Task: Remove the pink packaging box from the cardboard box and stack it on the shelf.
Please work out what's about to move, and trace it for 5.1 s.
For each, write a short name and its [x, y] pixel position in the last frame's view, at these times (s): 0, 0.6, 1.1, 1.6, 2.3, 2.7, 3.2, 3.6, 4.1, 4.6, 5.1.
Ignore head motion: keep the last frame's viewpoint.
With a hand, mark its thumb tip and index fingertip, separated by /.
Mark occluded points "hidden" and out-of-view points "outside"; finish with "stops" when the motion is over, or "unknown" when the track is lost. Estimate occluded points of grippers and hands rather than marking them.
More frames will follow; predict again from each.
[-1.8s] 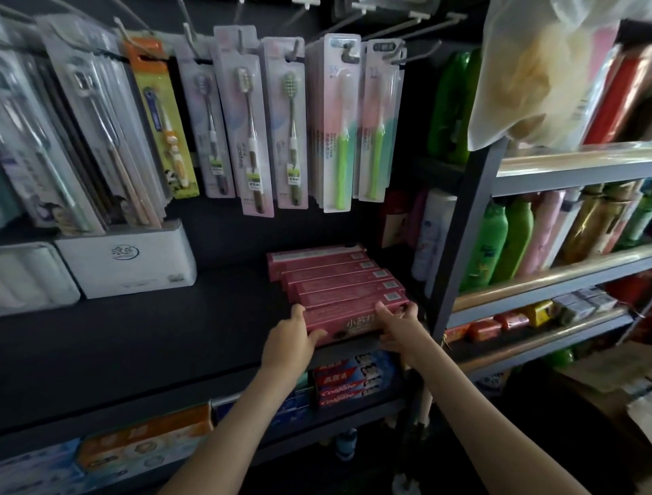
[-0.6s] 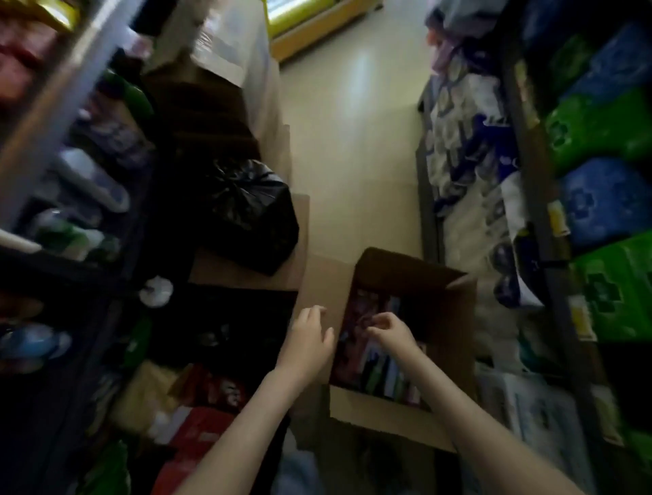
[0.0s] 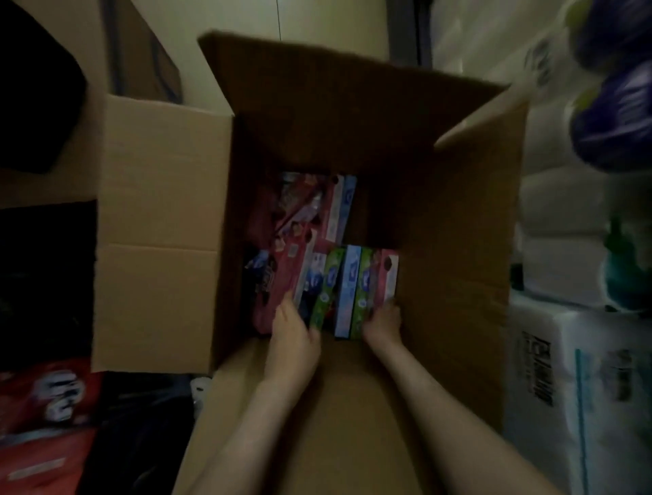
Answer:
pink toothpaste box: [384, 281] [298, 274] hidden hidden hidden hidden hidden hidden hidden hidden hidden
pink toothpaste box: [277, 281] [277, 281] [277, 281] [277, 281] [277, 281] [277, 281] [277, 281] [277, 281] [277, 281] [277, 281] [285, 261]
left hand: [311, 320]/[287, 287] [280, 326]/[248, 296] unknown
right hand: [366, 322]/[391, 301] [289, 306]/[285, 311] unknown

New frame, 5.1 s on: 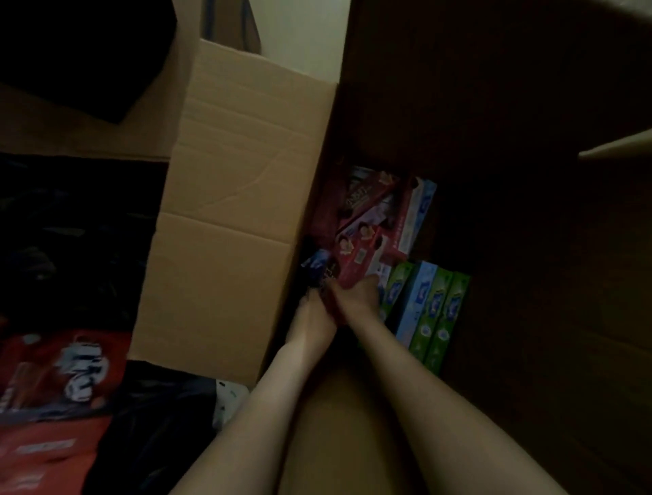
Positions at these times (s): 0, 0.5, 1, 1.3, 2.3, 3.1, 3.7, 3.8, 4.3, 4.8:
pink toothpaste box: [351, 267] [348, 259] [364, 281] [367, 324] hidden hidden hidden hidden hidden hidden
left hand: [330, 303]/[318, 290] [319, 334]/[309, 302] [345, 335]/[342, 283] [367, 356]/[338, 267] unknown
right hand: [328, 276]/[356, 274] [326, 263]/[366, 271] [365, 267]/[389, 261] [401, 314]/[399, 285] unknown

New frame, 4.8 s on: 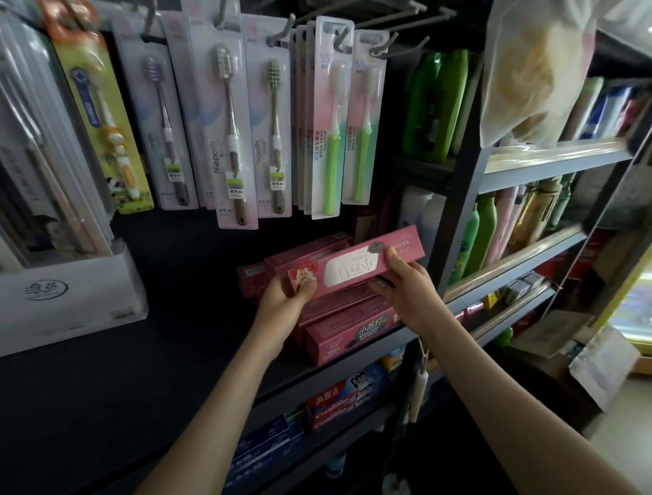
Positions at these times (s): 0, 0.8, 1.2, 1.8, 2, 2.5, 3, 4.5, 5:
pink toothpaste box: [356, 264] [325, 268] [318, 265] stops
pink toothpaste box: hidden hidden hidden hidden hidden outside outside [464, 480] [391, 374]
left hand: [316, 278]/[311, 272] [343, 330]/[272, 270] [315, 285]/[273, 262] [504, 458]/[502, 423] outside outside outside outside [403, 428]/[396, 387]
right hand: [386, 249]/[377, 251] [331, 269]/[298, 248] [325, 268]/[318, 240] [507, 434]/[497, 405] outside outside outside outside/[488, 456] [430, 406]/[424, 338]

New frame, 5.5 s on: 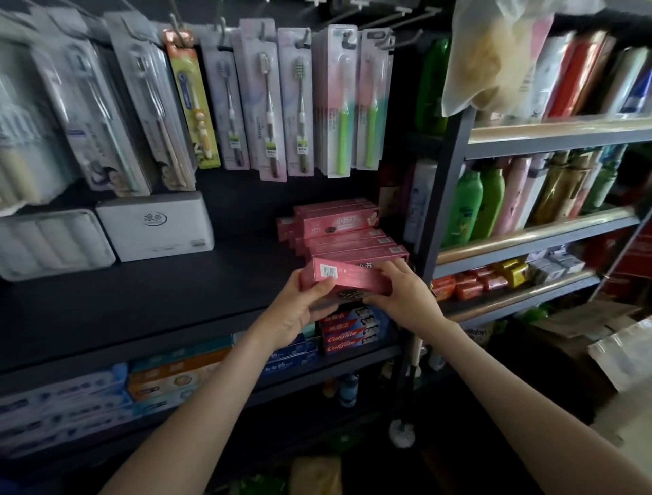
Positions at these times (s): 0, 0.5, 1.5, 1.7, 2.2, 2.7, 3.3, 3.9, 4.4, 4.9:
pink toothpaste box: [348, 278] [348, 307] [349, 301] [346, 294] [360, 288] [354, 252] [344, 228] stops
left hand: [334, 280]/[329, 269] [304, 302]/[313, 301] [301, 307]/[292, 280] [297, 300]/[288, 268] [354, 323]/[331, 271] [326, 259]/[314, 239] [319, 232]/[291, 211] [384, 273]/[383, 253] outside outside
right hand: [364, 296]/[370, 263] [387, 287]/[387, 315] [386, 305]/[386, 274] [383, 303]/[380, 275] [352, 303]/[352, 288] [381, 245]/[403, 231] [375, 221]/[386, 206] [421, 285]/[417, 269] outside outside

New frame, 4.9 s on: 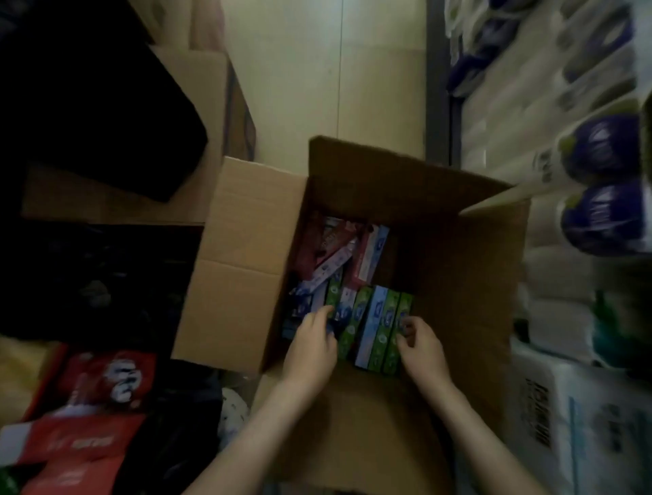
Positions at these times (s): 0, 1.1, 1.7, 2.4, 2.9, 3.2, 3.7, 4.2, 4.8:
pink toothpaste box: [362, 256] [284, 255] hidden hidden hidden hidden hidden hidden hidden
left hand: [333, 326]/[332, 298] [290, 277]/[280, 291] unknown
right hand: [398, 334]/[399, 319] [283, 355]/[280, 326] unknown

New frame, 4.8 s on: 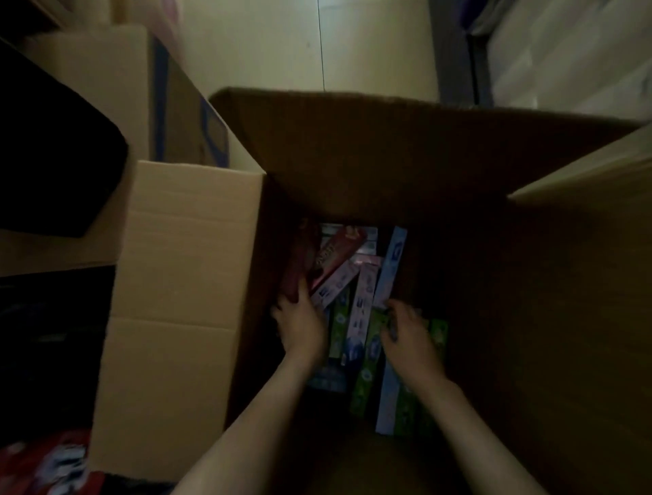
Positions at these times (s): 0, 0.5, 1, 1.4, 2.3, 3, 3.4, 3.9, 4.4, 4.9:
pink toothpaste box: [300, 260] [298, 259] [335, 317] hidden hidden hidden hidden hidden hidden hidden
left hand: [314, 303]/[296, 274] [316, 307]/[298, 295] [331, 368]/[323, 330] unknown
right hand: [383, 322]/[382, 296] [368, 309]/[367, 291] [352, 285]/[328, 304] unknown

